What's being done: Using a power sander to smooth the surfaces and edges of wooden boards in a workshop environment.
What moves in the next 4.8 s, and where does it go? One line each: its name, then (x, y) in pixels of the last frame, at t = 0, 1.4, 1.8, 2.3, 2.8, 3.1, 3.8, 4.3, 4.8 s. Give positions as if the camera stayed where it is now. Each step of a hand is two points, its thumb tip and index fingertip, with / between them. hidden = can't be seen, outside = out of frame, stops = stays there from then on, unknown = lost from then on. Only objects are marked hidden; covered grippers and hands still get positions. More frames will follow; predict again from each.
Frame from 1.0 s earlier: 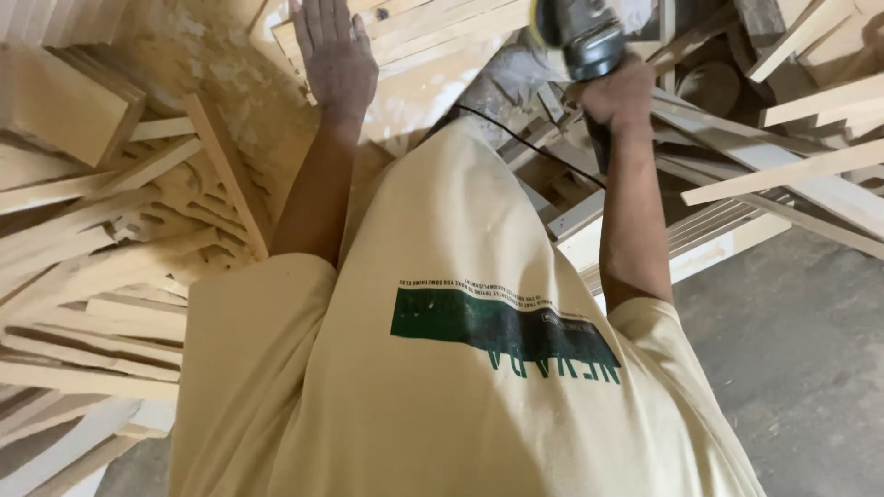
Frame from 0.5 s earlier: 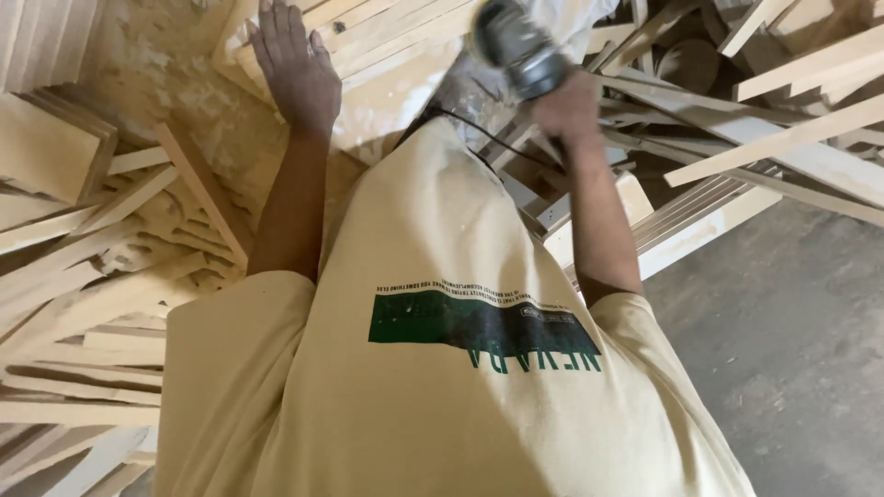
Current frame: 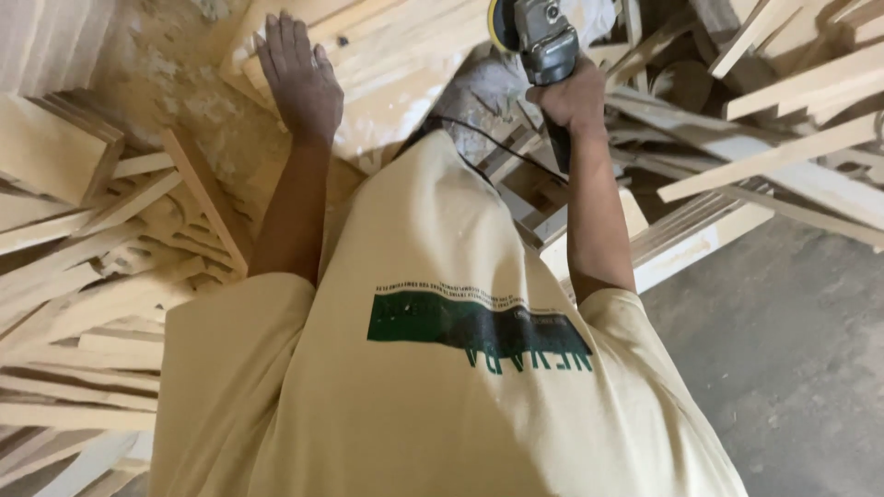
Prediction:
power sander with yellow disc: (547, 58) (588, 109) (609, 123) (615, 136) (603, 135) (577, 117) (455, 60) (463, 54) (491, 56)
stack of pale wooden boards: (370, 39) (384, 31) outside outside (407, 1) (394, 44) (386, 61) stops
left hand: (318, 42)/(297, 14) (389, 72)/outside (369, 23)/outside unknown
right hand: (528, 92)/(545, 67) (567, 124)/(571, 117) (590, 137)/(595, 133) (592, 147)/(598, 141) (585, 147)/(591, 138) (554, 135)/(561, 124) (476, 105)/(486, 58) (487, 100)/(496, 48) (499, 111)/(504, 57)

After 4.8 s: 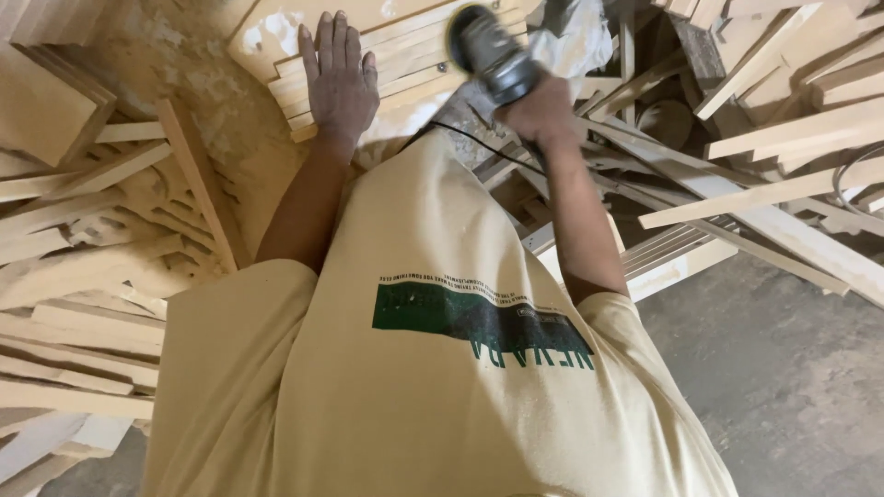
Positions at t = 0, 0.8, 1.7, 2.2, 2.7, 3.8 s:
power sander with yellow disc: (500, 66) (541, 73) (478, 114) (571, 103) (591, 140) (599, 148)
stack of pale wooden boards: (398, 61) (392, 63) (397, 72) (399, 61) (396, 38) (394, 27)
left hand: (376, 56)/(353, 23) (376, 56)/(353, 22) (372, 51)/(347, 20) (370, 46)/(344, 11) (368, 30)/(358, 6) (380, 23)/outside
right hand: (502, 119)/(512, 69) (530, 122)/(547, 88) (494, 159)/(507, 117) (547, 131)/(559, 114) (570, 151)/(576, 142) (575, 158)/(582, 152)

